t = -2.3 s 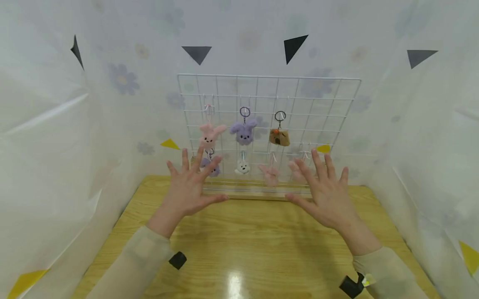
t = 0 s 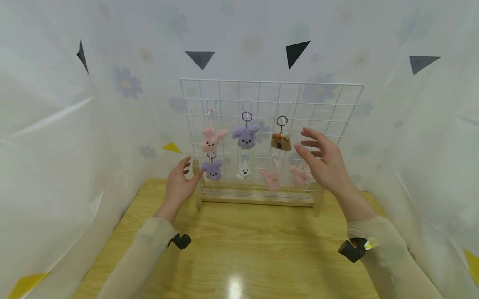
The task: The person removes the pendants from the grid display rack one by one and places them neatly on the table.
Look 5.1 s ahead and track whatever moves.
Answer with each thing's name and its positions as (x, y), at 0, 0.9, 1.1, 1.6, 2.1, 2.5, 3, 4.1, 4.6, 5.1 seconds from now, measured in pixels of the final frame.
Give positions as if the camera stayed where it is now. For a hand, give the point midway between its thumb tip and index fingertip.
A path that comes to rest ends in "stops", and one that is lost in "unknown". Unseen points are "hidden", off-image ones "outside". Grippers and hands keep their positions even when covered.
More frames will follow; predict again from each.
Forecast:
right hand: (301, 137) (294, 131) (293, 129) (289, 126) (288, 124) (286, 124) (285, 123) (289, 122) stops

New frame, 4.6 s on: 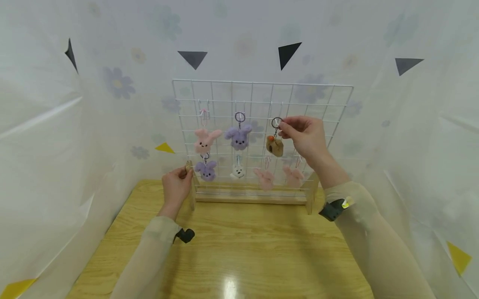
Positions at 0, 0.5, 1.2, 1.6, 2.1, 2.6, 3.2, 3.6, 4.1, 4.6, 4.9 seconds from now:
brown capybara plush keychain: (275, 146) (274, 148) (278, 154) (282, 166) (288, 183) (292, 204) (292, 224) (290, 233) (291, 239) stops
right hand: (283, 123) (282, 124) (287, 132) (291, 144) (298, 164) (301, 186) (301, 209) (299, 219) (299, 225) stops

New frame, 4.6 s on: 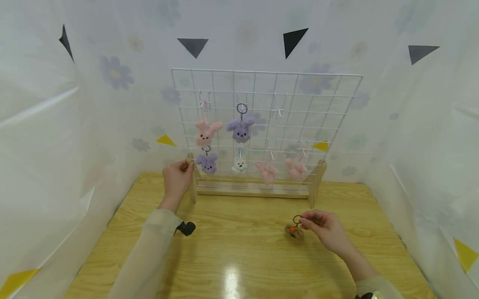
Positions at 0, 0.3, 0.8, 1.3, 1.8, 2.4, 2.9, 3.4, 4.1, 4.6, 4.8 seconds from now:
brown capybara plush keychain: (294, 232) (294, 231) (294, 225) (290, 220) stops
right hand: (303, 220) (303, 219) (300, 209) (298, 205) (295, 204) (291, 203) (293, 203) (293, 196) (292, 182) (287, 167) (284, 161)

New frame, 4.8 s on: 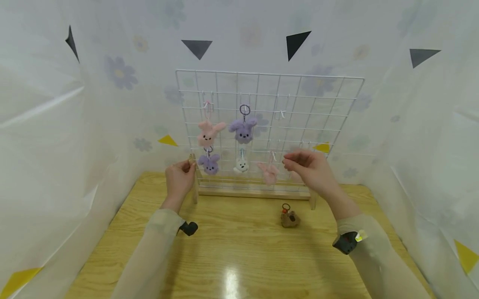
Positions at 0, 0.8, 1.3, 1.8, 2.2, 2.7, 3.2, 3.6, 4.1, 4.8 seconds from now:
right hand: (287, 162) (277, 145) (271, 139) (264, 133) (256, 127) (253, 120) (250, 114) stops

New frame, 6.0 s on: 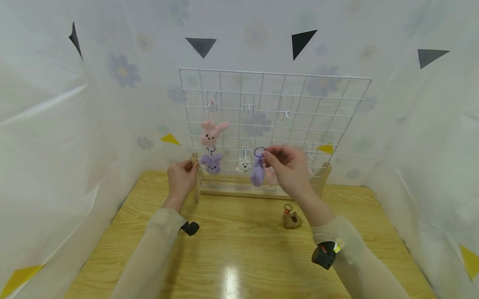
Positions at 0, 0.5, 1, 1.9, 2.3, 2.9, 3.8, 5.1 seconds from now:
purple bunny plush keychain: (258, 174) (265, 188) (271, 201) (279, 217) (282, 225) (282, 235) (274, 227) (269, 221)
right hand: (266, 154) (272, 170) (280, 185) (288, 206) (290, 214) (290, 222) (282, 214) (276, 204)

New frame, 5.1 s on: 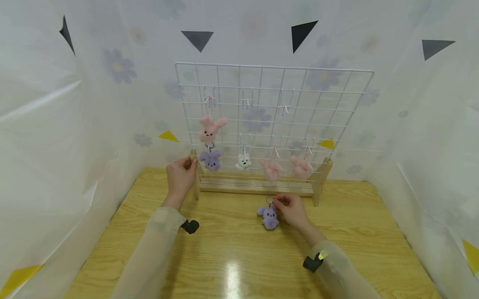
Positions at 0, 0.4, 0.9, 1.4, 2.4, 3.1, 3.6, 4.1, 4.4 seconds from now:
right hand: (276, 201) (275, 201) (274, 201) (275, 200) (263, 181) (256, 162) (252, 148) (246, 137) (239, 133)

